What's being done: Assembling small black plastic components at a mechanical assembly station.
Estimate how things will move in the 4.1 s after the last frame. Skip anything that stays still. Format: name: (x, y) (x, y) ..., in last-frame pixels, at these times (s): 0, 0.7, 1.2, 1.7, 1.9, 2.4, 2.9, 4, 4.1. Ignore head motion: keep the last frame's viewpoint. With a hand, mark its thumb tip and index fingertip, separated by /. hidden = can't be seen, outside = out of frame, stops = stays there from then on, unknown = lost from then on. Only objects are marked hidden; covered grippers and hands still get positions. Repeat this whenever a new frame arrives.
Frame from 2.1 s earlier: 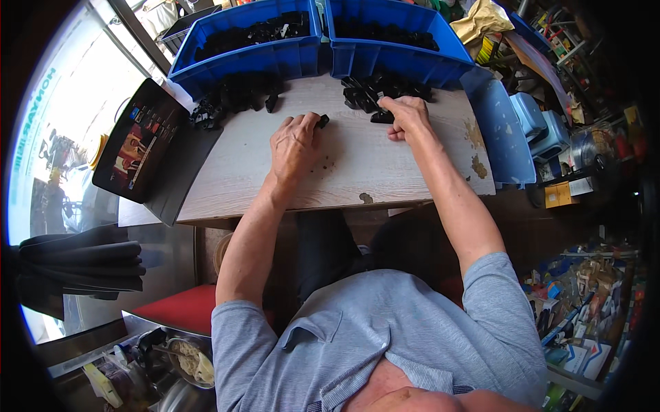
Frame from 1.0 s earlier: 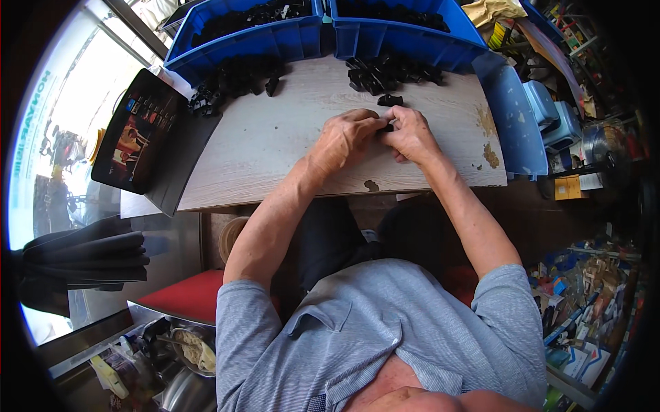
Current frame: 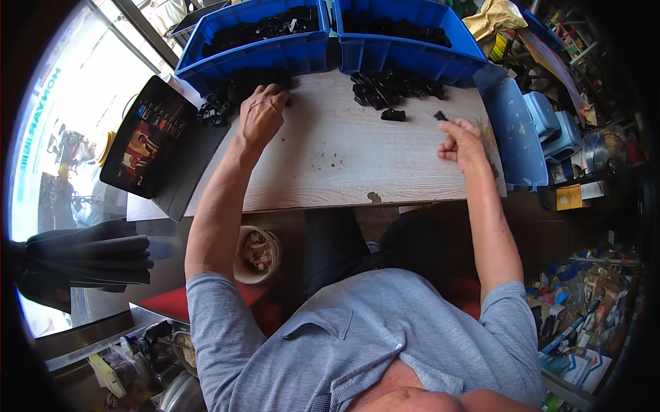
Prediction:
small black plastic insert: (286, 100) (311, 118) (366, 115) (368, 128) (367, 128) (368, 132) (371, 132) hidden hidden
black plastic housing: (393, 114) (388, 115) (375, 118) (373, 127) (371, 127) (372, 131) (374, 132) (460, 109) (466, 112)
left hand: (273, 103)/(287, 92) (306, 124)/(303, 120) (363, 119)/(363, 111) (359, 133)/(368, 121) (358, 134)/(367, 122) (357, 137)/(366, 128) (353, 146)/(368, 131) (294, 104)/(289, 98) (294, 105)/(289, 99)
right hand: (441, 123)/(445, 124) (393, 116)/(398, 115) (376, 126)/(378, 129) (376, 137)/(375, 122) (374, 138)/(370, 124) (369, 140)/(369, 130) (371, 145)/(367, 132) (456, 112)/(459, 115) (464, 112)/(467, 115)

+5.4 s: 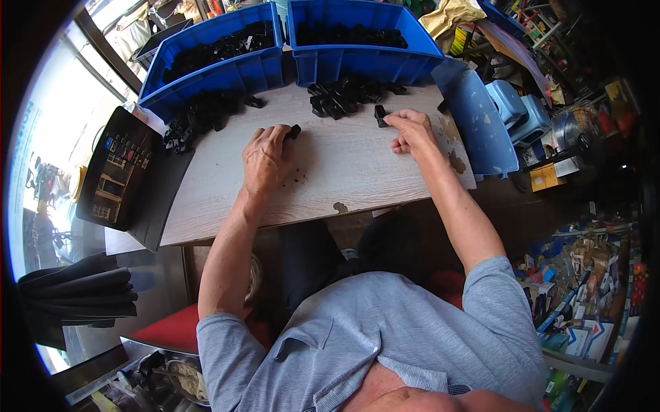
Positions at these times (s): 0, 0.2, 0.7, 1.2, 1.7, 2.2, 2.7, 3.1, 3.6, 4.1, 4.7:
small black plastic insert: (293, 132) (293, 132) (315, 132) (349, 131) (357, 134) hidden hidden hidden hidden hidden hidden
black plastic housing: (381, 115) (365, 122) (352, 128) (355, 132) (361, 134) (359, 130) (433, 114) hidden hidden hidden hidden
small black plastic insert: (255, 102) (255, 102) (255, 102) (255, 102) (255, 102) (265, 105) (275, 108) (276, 113) (271, 108) (265, 106) (348, 128)
black plastic housing: (397, 89) (397, 89) (397, 89) (397, 89) (397, 89) (397, 89) (397, 89) (397, 89) (389, 93) (391, 96) (366, 136)
left hand: (288, 141)/(287, 130) (287, 141)/(286, 130) (310, 137)/(309, 124) (338, 135)/(345, 122) (341, 147)/(354, 131) (273, 106)/(272, 91) (270, 119)/(272, 113) (272, 120)/(270, 107) (264, 110)/(258, 113) (257, 112)/(254, 108) (335, 137)/(342, 124)
right hand: (385, 115)/(388, 118) (365, 125)/(370, 131) (354, 137)/(352, 116) (354, 141)/(349, 129) (356, 143)/(351, 134) (359, 137)/(364, 131) (432, 99)/(436, 100) (400, 88)/(406, 85) (393, 99)/(395, 98) (391, 104)/(396, 97) (369, 145)/(372, 136)

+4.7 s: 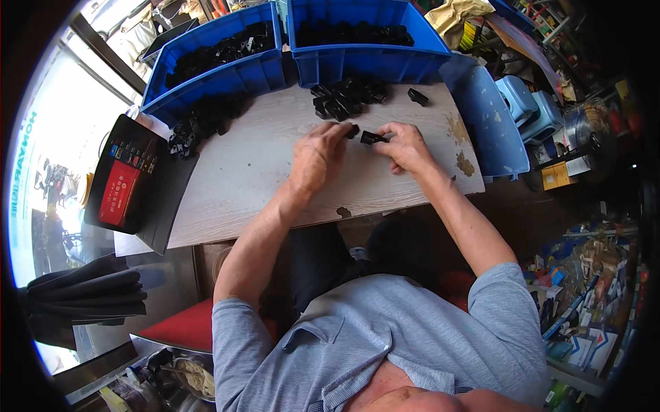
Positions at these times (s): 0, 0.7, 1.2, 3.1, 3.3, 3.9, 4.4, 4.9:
small black plastic insert: (352, 131) (382, 138) hidden hidden hidden hidden hidden hidden
black plastic housing: (371, 138) (388, 139) hidden hidden hidden hidden hidden hidden
small black plastic insert: hidden hidden hidden hidden (269, 113) (289, 132) (292, 131) (325, 131)
black plastic housing: hidden hidden hidden (334, 124) (334, 125) (323, 122) (322, 129) (331, 130)
left hand: (340, 138)/(347, 126) (366, 153)/(380, 134) (353, 150)/(358, 137) (250, 114)/(249, 108) (266, 122)/(267, 115) (280, 137)/(280, 130) (287, 141)/(288, 126) (311, 135)/(324, 121)
right hand: (375, 146)/(379, 136) (379, 149)/(374, 138) (410, 103)/(416, 102) (337, 132)/(344, 133) (338, 132)/(345, 133) (325, 130)/(331, 131) (326, 137)/(330, 126) (328, 139)/(329, 129)

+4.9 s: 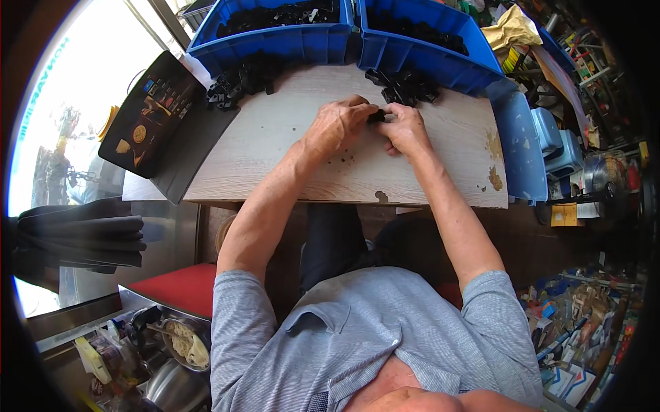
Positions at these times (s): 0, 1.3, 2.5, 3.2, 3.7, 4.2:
small black plastic insert: hidden hidden (320, 85) (376, 115) (404, 119) (406, 126)
black plastic housing: hidden hidden (414, 101) (409, 121) (409, 121) (410, 128)
left hand: (360, 116)/(376, 106) (313, 73)/(311, 58) (316, 91)/(316, 83) (371, 121)/(372, 106) (396, 119)/(405, 110) (397, 125)/(409, 119)
right hand: (375, 125)/(376, 115) (381, 128)/(388, 124) (411, 96)/(416, 101) (414, 127)/(419, 121) (408, 129)/(407, 120) (409, 135)/(406, 121)

